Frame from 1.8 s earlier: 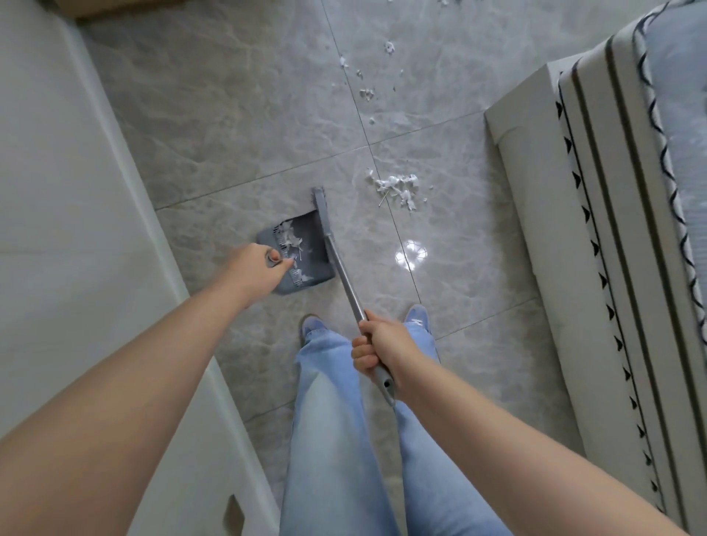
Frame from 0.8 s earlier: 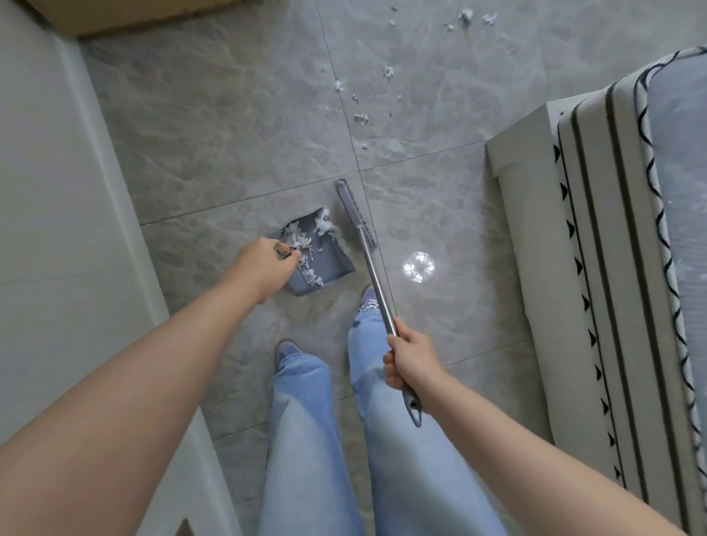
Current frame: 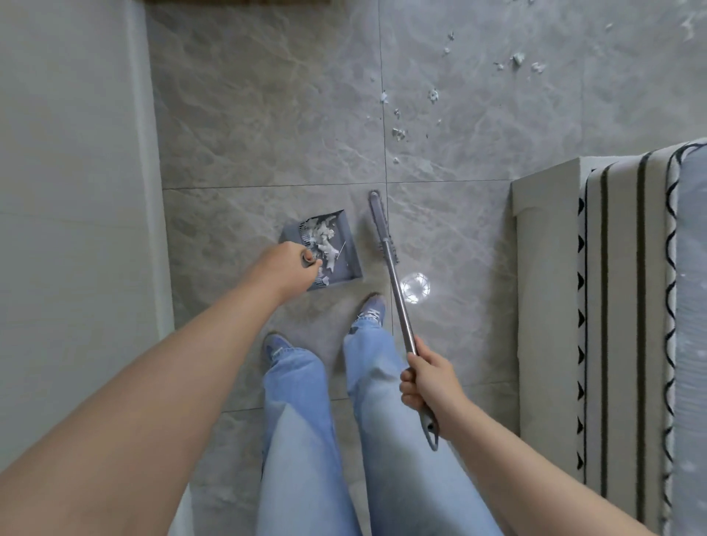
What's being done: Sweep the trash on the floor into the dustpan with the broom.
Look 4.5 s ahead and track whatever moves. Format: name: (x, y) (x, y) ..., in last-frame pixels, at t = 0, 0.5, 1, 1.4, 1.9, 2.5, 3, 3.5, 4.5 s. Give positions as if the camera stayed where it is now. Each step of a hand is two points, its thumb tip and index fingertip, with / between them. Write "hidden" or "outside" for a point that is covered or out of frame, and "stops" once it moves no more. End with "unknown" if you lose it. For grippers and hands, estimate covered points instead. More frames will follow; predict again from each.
gray long-handled dustpan: (325, 250) (226, 295) (179, 322) (158, 328) (183, 319) (269, 315) (275, 304) (352, 262) (431, 166)
gray broom with metal handle: (388, 245) (296, 256) (220, 278) (228, 262) (260, 285) (309, 313) (326, 301) (447, 240) (527, 202)
left hand: (317, 259)/(305, 274) (210, 318)/(208, 329) (135, 353)/(136, 377) (110, 350)/(107, 378) (145, 341)/(130, 355) (248, 326)/(232, 337) (250, 326)/(226, 339) (334, 282)/(315, 293) (376, 144)/(351, 155)
right hand: (411, 361)/(405, 336) (353, 360)/(339, 341) (270, 354)/(256, 350) (277, 351)/(262, 346) (277, 424)/(280, 391) (302, 423)/(297, 400) (318, 413)/(314, 396) (433, 339)/(436, 314) (507, 279)/(506, 263)

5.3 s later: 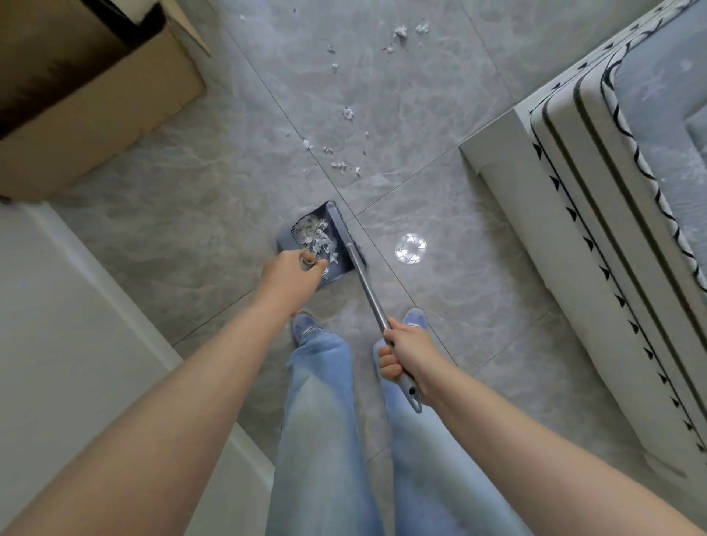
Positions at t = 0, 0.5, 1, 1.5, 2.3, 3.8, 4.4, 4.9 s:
gray long-handled dustpan: (318, 242) (219, 254) (203, 243) (189, 241) (124, 276) (115, 326) (113, 347) (119, 385)
gray broom with metal handle: (352, 250) (361, 190) (253, 202) (233, 208) (195, 180) (152, 252) (119, 317) (131, 350)
left hand: (323, 258)/(312, 274) (195, 278)/(187, 290) (162, 258)/(158, 277) (155, 257)/(154, 274) (91, 318)/(109, 333) (81, 361)/(85, 387) (97, 378)/(106, 397) (120, 424)/(134, 445)
right hand: (389, 341)/(384, 318) (388, 251)/(387, 244) (313, 293)/(305, 290) (290, 298)/(283, 296) (268, 252)/(252, 251) (233, 333)/(224, 320) (207, 368)/(197, 372) (221, 396)/(204, 393)

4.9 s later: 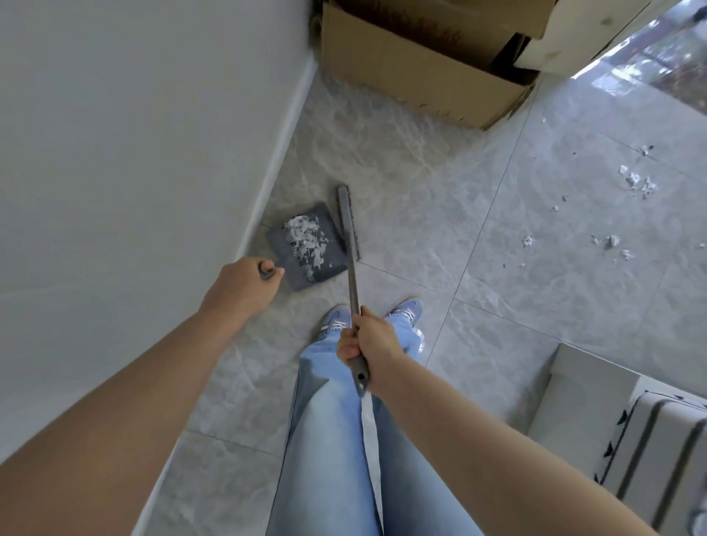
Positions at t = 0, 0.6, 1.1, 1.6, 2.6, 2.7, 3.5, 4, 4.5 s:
gray long-handled dustpan: (308, 245) (279, 259) (275, 256) (274, 255) (408, 232) (446, 233) (626, 249) (650, 225) (672, 234)
gray broom with metal handle: (350, 241) (353, 206) (360, 205) (320, 209) (524, 265) (557, 274) (625, 263) (638, 258) (674, 313)
left hand: (280, 266)/(269, 288) (248, 284)/(249, 300) (250, 280)/(250, 296) (251, 277)/(251, 290) (380, 259)/(362, 264) (417, 252)/(399, 256) (620, 231)/(602, 233) (638, 217)/(637, 221) (657, 238)/(643, 233)
right hand: (352, 330)/(357, 319) (374, 258)/(373, 260) (382, 266)/(374, 263) (366, 310)/(360, 304) (494, 359)/(498, 347) (521, 363)/(527, 353) (589, 338)/(575, 318) (588, 323)/(589, 303) (596, 346)/(596, 346)

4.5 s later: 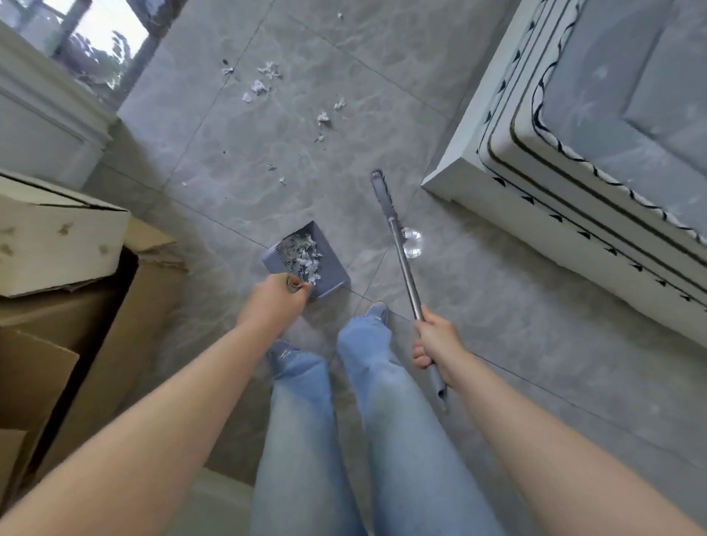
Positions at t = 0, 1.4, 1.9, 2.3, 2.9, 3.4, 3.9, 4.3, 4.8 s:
gray long-handled dustpan: (307, 261) (421, 210) (385, 197) (271, 154) (149, 136) (119, 122) (140, 117) (151, 159) (150, 180)
gray broom with metal handle: (393, 221) (463, 193) (403, 201) (344, 132) (229, 129) (203, 119) (156, 13) (135, 67) (163, 123)
left hand: (309, 282)/(303, 290) (388, 213)/(369, 230) (360, 209)/(354, 223) (234, 164)/(231, 187) (135, 147)/(137, 174) (122, 152)/(124, 167) (133, 164)/(136, 177) (154, 201)/(164, 214) (156, 228)/(168, 245)
right hand: (415, 329)/(416, 305) (469, 282)/(463, 264) (403, 290)/(402, 274) (370, 223)/(366, 202) (256, 208)/(255, 194) (244, 196)/(247, 183) (255, 74)/(239, 85) (226, 99)/(217, 106) (288, 160)/(259, 159)

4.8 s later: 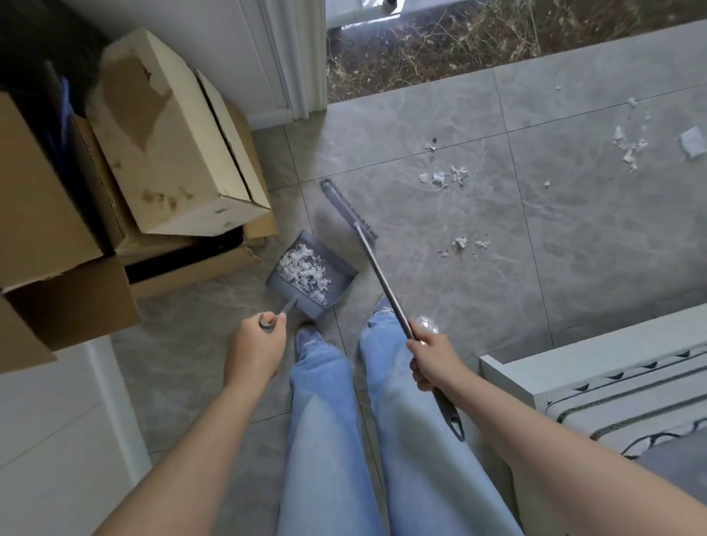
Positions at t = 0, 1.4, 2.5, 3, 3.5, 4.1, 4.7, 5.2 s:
gray long-handled dustpan: (312, 275) (259, 308) (243, 338) (280, 326) (294, 308) (298, 275) (365, 252) (509, 236)
gray broom with metal handle: (359, 230) (301, 228) (338, 266) (368, 251) (323, 266) (329, 244) (413, 215) (561, 251)
left hand: (282, 314)/(277, 340) (232, 341)/(228, 360) (206, 354)/(196, 385) (258, 321)/(249, 344) (280, 289)/(275, 305) (284, 277)/(275, 294) (347, 260)/(331, 273) (492, 243)/(480, 250)
right hand: (416, 348)/(396, 320) (375, 306)/(358, 279) (441, 301)/(424, 291) (432, 339)/(421, 312) (376, 385)/(360, 359) (368, 371)/(359, 341) (437, 368)/(435, 340) (549, 331)/(543, 315)

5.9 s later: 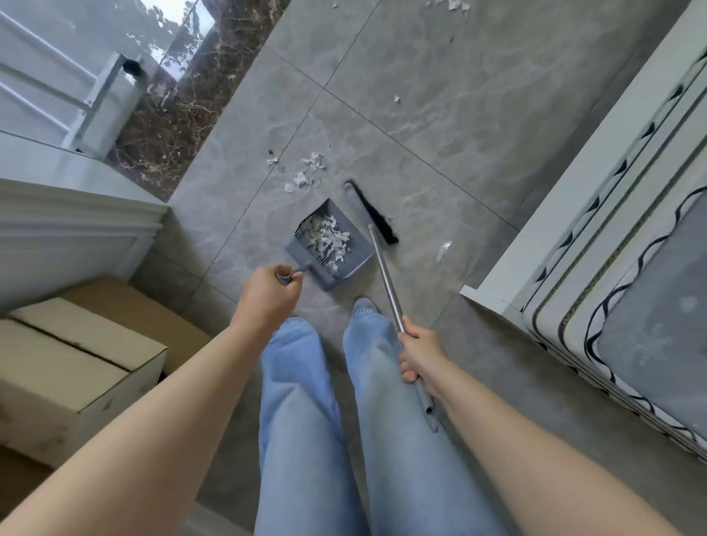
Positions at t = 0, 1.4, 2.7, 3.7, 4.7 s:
gray long-handled dustpan: (330, 244) (354, 234) (80, 161) (36, 158) (54, 154)
gray broom with metal handle: (372, 232) (380, 233) (180, 146) (147, 115) (1, 32)
cluster of torn white paper scraps: (305, 172) (305, 172) (182, 168) (51, 136) hidden
left hand: (298, 271)/(293, 286) (324, 249)/(313, 269) (42, 161)/(43, 182) (32, 172)/(18, 191) (29, 218)/(34, 248)
right hand: (405, 335)/(402, 313) (372, 327)/(371, 313) (192, 231)/(196, 216) (174, 203)/(191, 178) (95, 70)/(98, 65)

